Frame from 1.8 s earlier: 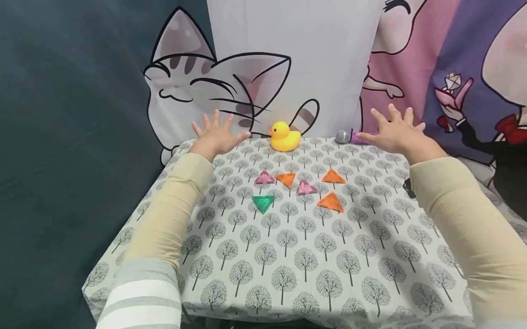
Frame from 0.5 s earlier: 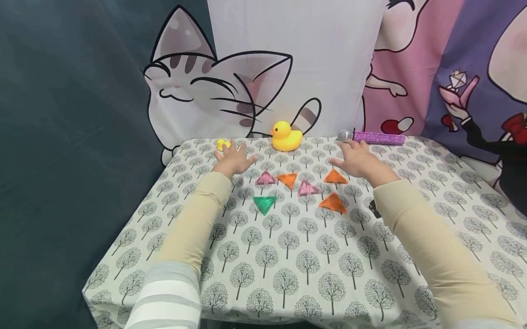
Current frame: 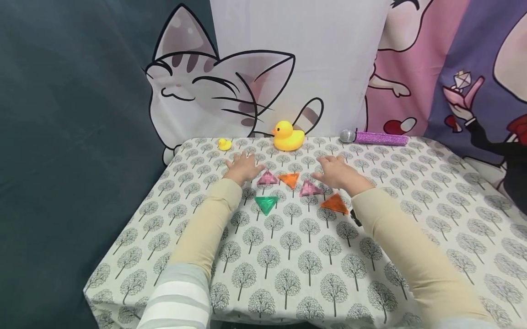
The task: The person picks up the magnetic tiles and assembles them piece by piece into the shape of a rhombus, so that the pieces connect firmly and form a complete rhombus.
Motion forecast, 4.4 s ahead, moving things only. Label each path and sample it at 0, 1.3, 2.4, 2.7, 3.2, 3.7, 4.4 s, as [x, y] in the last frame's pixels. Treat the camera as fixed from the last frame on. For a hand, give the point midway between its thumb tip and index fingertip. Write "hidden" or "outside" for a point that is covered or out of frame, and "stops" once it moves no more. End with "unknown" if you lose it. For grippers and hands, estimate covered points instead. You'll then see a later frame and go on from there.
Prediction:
pink triangular magnetic tile: [268, 178] [272, 179] [272, 178] [267, 181] [278, 188] stops
left hand: [259, 158] [271, 178] [269, 175] [267, 179] [274, 184] [280, 175] [283, 180]
right hand: [315, 165] [293, 189] [289, 195] stops

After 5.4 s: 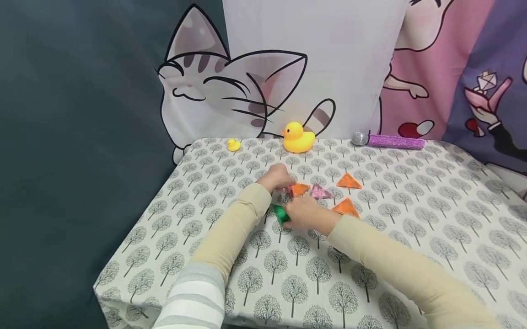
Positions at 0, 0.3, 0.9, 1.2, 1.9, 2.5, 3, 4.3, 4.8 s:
orange triangular magnetic tile: [299, 189] [299, 190] [299, 190] [298, 189] [297, 188] [290, 189] [284, 190] hidden hidden
green triangular magnetic tile: [282, 214] [284, 216] [283, 216] [282, 215] [285, 212] [295, 196] [290, 193] [295, 188] [295, 188]
left hand: [292, 185] [292, 185] [291, 186] [289, 185] [287, 185] [287, 179] [288, 183] [294, 175] [314, 190]
right hand: [287, 223] [290, 228] [286, 226] [286, 224] [290, 222] [298, 201] [292, 196] [323, 197] [327, 202]

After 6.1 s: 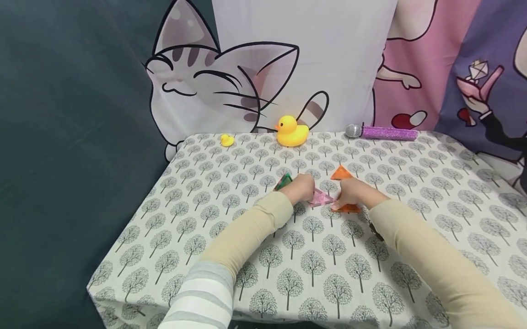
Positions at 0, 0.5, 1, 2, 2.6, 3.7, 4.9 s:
orange triangular magnetic tile: [347, 207] [345, 204] [326, 199] stops
orange triangular magnetic tile: [342, 173] [342, 173] [342, 173] hidden [337, 175] [341, 189] [328, 196]
left hand: [310, 198] [310, 196] [311, 197] [319, 207] [316, 207] [316, 207] [315, 201]
right hand: [337, 206] [342, 198] [327, 199] [336, 189] [339, 175] [341, 186] [338, 192]

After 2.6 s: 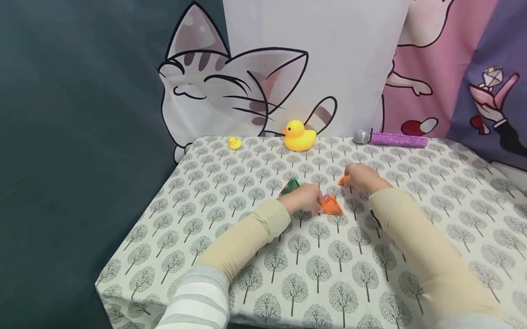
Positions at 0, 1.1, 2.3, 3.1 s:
orange triangular magnetic tile: [344, 180] [348, 194] [334, 201] [332, 200]
left hand: [322, 212] [322, 212] [321, 205] [297, 184]
right hand: [346, 180] [348, 191] [344, 198] [334, 200]

